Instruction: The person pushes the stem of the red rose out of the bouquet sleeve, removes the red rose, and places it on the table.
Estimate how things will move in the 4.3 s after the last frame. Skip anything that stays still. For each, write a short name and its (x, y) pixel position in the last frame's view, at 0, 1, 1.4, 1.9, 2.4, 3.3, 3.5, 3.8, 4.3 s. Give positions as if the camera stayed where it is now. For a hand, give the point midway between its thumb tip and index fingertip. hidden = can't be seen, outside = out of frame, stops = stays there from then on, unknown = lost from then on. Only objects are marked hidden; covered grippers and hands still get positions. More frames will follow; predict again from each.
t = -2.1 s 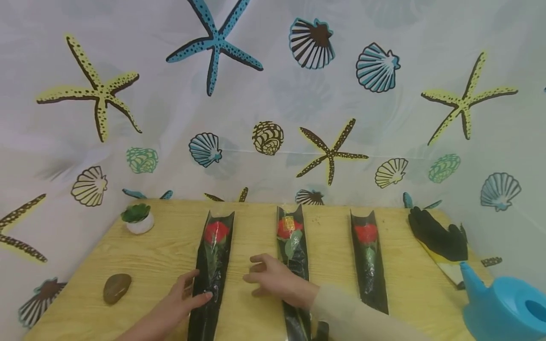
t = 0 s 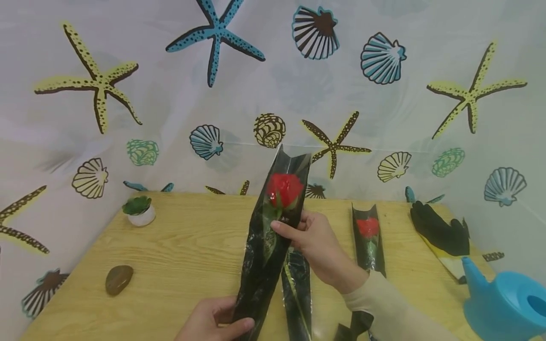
red rose with long stem: (279, 207) (273, 193) (275, 190) (297, 179) (309, 185) (313, 169) (316, 168) (318, 168) (322, 162)
black plastic bouquet sleeve: (266, 249) (264, 245) (265, 244) (272, 243) (269, 244) (273, 240) (273, 240) (270, 242) (275, 239)
left hand: (245, 297) (244, 287) (246, 290) (246, 293) (230, 287) (240, 279) (237, 287) (231, 294) (237, 283)
right hand: (259, 214) (256, 240) (254, 241) (264, 216) (270, 207) (265, 214) (272, 209) stops

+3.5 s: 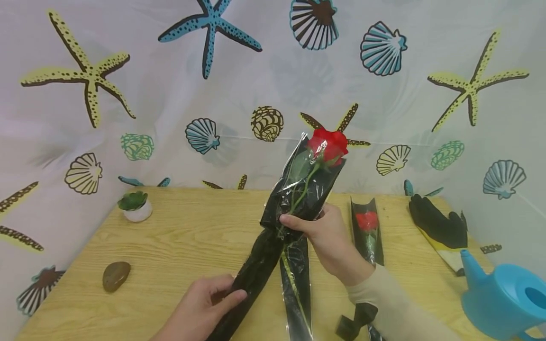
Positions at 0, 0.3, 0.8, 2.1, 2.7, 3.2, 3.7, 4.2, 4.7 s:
red rose with long stem: (316, 166) (319, 165) (320, 160) (305, 135) (328, 154) (325, 157) (321, 160) (320, 173) (313, 187)
black plastic bouquet sleeve: (270, 240) (268, 241) (271, 239) (268, 242) (276, 248) (273, 250) (268, 253) (269, 258) (265, 270)
left hand: (235, 283) (229, 290) (235, 279) (242, 282) (237, 299) (242, 290) (240, 290) (233, 307) (235, 298)
right hand: (270, 205) (273, 200) (273, 202) (260, 216) (284, 192) (280, 200) (268, 212) (270, 216) (262, 224)

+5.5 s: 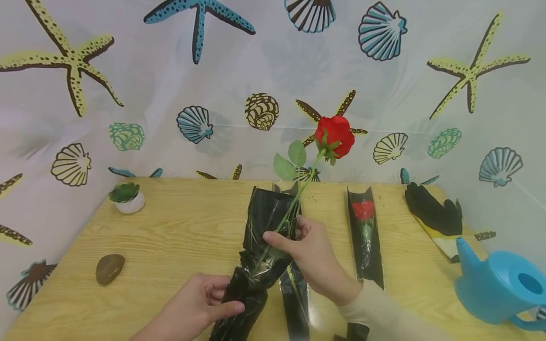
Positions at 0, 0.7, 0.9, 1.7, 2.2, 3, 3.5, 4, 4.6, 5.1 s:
red rose with long stem: (314, 168) (316, 167) (315, 167) (397, 135) (394, 145) (253, 219) (229, 222) stops
black plastic bouquet sleeve: (257, 267) (266, 265) (263, 262) (236, 269) (183, 248) (195, 257) (183, 262) (186, 254) stops
black bouquet sleeve with gold stripe: (294, 286) (294, 286) (294, 286) (294, 286) (294, 286) (294, 286) (294, 286) (294, 286) (294, 286) (286, 259)
left hand: (234, 291) (232, 288) (227, 290) (196, 283) (160, 247) (178, 237) (168, 235) (163, 220) (252, 243) (263, 260)
right hand: (254, 222) (263, 211) (287, 186) (357, 146) (361, 153) (241, 227) (218, 228) (235, 209) (287, 201) (278, 233)

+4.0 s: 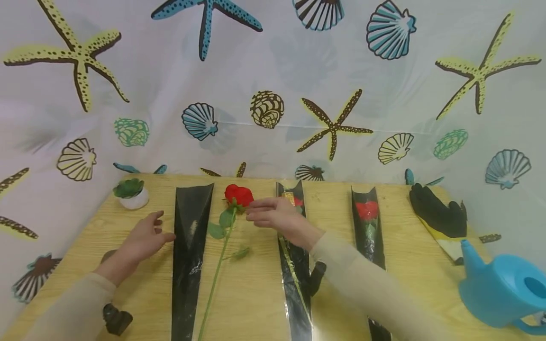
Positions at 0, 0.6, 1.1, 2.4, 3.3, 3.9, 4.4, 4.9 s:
red rose with shorter stem: (296, 204) (296, 204) (296, 204) (331, 199) (337, 197) (352, 190) stops
black bouquet sleeve with gold stripe: (293, 262) (293, 262) (293, 258) (299, 249) (298, 250) (298, 246) (303, 252) (304, 255)
left hand: (167, 216) (256, 242) (266, 258) (243, 274) (254, 269) (246, 261) (241, 267) (250, 271)
right hand: (239, 207) (291, 200) (281, 232) (300, 196) (280, 219) (296, 197) (311, 184) (299, 194)

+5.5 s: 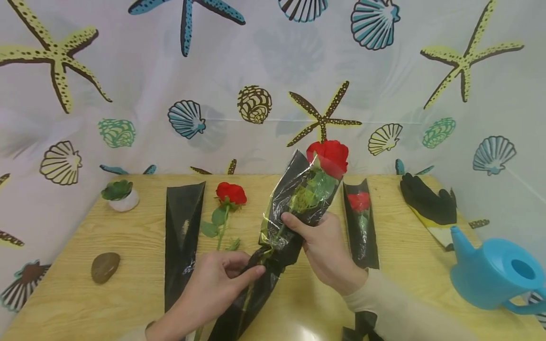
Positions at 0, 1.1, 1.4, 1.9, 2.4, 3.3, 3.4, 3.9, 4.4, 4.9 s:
red rose with shorter stem: (317, 182) (315, 174) (315, 180) (311, 183) (313, 180) (314, 190) (315, 189) (355, 158) (335, 182) (303, 228)
black bouquet sleeve with gold stripe: (275, 248) (271, 247) (272, 252) (270, 257) (268, 262) (263, 264) (263, 264) (246, 263) (218, 245) (266, 253)
left hand: (250, 264) (235, 263) (233, 268) (235, 271) (239, 269) (227, 267) (226, 269) (211, 264) (204, 221) (245, 220)
right hand: (271, 201) (284, 187) (285, 189) (268, 208) (261, 219) (290, 189) (292, 186) (335, 155) (317, 177) (289, 224)

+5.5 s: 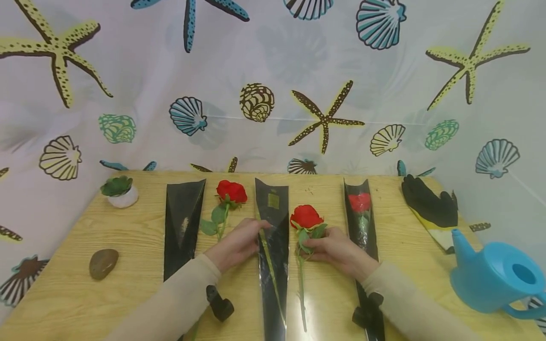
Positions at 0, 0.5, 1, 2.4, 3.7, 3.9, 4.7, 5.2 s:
black bouquet sleeve with gold stripe: (274, 256) (272, 259) (283, 237) stops
red rose in black sleeve: (365, 240) (365, 240) (365, 240) (377, 204) (362, 220) (366, 218) (373, 220) (366, 218)
left hand: (260, 221) (251, 218) (303, 226) (318, 241) (293, 259) (293, 259) (282, 268) (284, 263)
right hand: (286, 234) (302, 227) (340, 198) (363, 190) (333, 202) (328, 207) (335, 203) (343, 194)

